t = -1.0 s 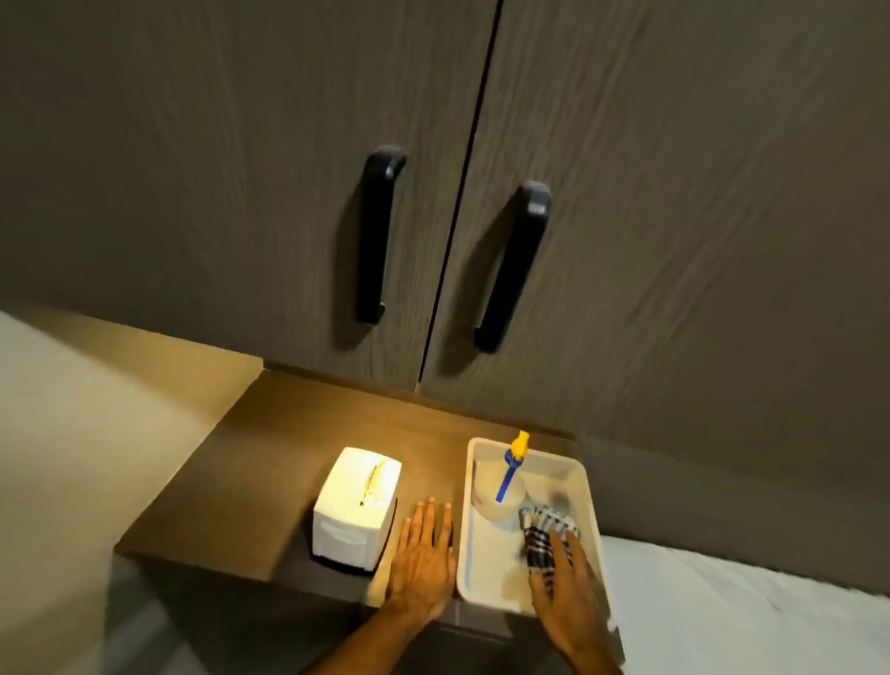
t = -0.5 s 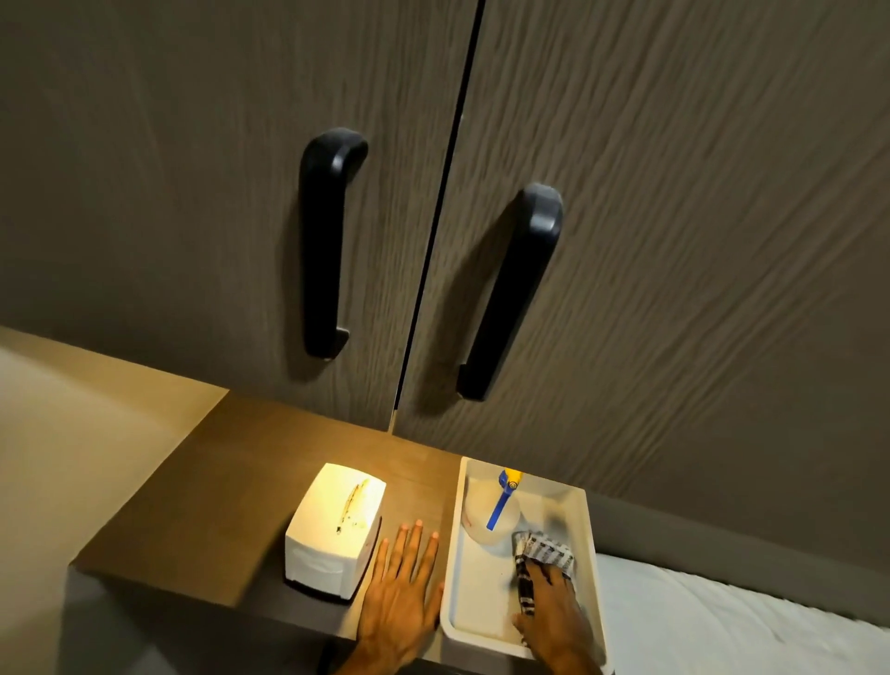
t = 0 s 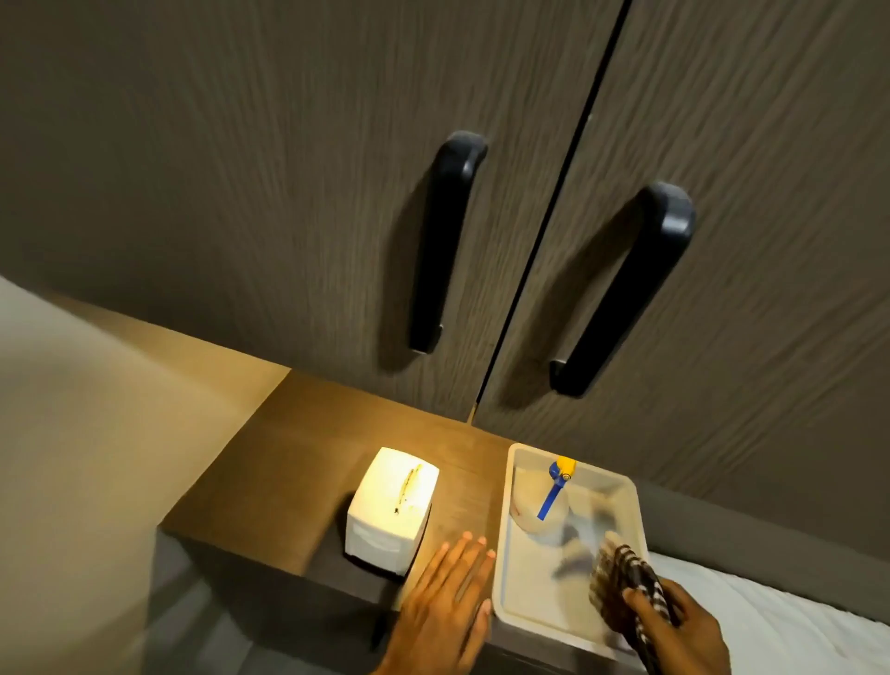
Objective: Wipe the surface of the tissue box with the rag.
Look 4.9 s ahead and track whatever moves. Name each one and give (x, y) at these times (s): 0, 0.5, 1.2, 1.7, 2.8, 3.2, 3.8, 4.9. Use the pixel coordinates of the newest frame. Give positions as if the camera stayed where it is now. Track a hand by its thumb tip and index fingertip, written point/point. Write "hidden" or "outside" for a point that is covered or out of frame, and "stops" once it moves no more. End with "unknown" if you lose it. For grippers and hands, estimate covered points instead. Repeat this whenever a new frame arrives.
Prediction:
black and white checkered rag: (629, 592) (414, 482) (409, 473) (408, 470) (419, 451) (418, 471) (416, 449) (454, 519)
left hand: (494, 604)/(496, 551) (376, 464)/(389, 438) (383, 475)/(388, 440) (384, 479)/(387, 438) (382, 474)/(389, 441) (392, 484)/(393, 439) (386, 476)/(392, 441) (424, 459)/(427, 436)
right hand: (622, 616)/(628, 601) (385, 510)/(407, 477) (370, 519)/(392, 473) (369, 512)/(391, 473) (392, 479)/(404, 442) (382, 506)/(409, 473) (381, 481)/(398, 444) (462, 527)/(451, 522)

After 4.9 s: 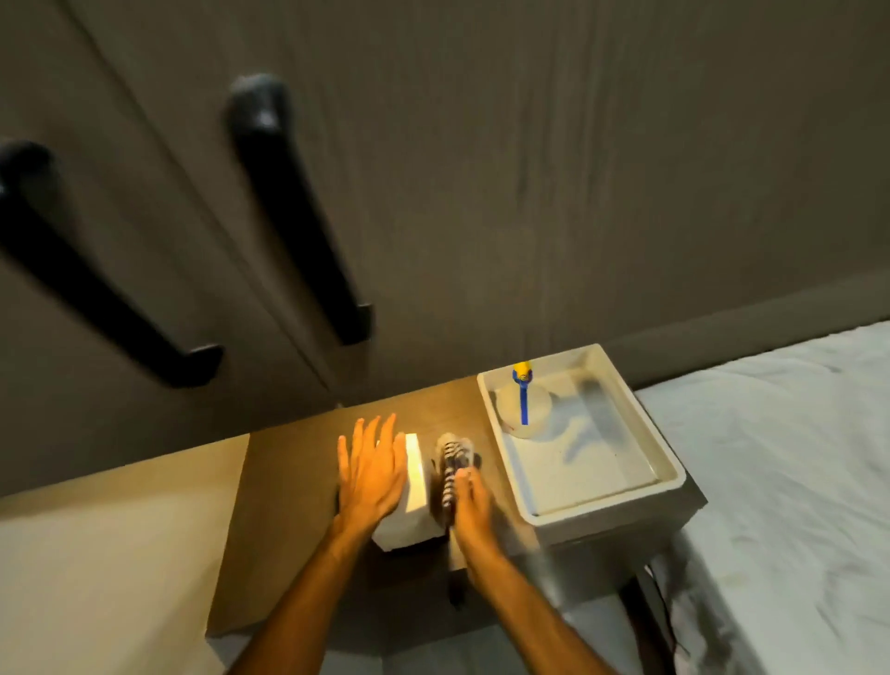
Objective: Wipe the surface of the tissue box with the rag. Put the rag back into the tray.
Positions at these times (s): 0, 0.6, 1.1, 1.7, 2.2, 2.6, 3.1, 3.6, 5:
black and white checkered rag: (452, 470) (444, 464) (442, 463) (424, 446) (425, 444) (437, 465) (436, 458) (468, 474) (591, 426)
left hand: (395, 439)/(390, 416) (400, 442)/(393, 423) (401, 442)/(394, 423) (408, 448)/(396, 426) (406, 443)/(397, 423) (400, 439)/(394, 420) (399, 441)/(394, 419) (413, 440)/(407, 421) (516, 482)/(484, 451)
right hand: (461, 473)/(453, 474) (447, 479)/(441, 467) (442, 484)/(441, 468) (423, 467)/(424, 448) (431, 467)/(428, 448) (434, 492)/(433, 466) (433, 481)/(433, 463) (452, 491)/(458, 476) (579, 466)/(581, 444)

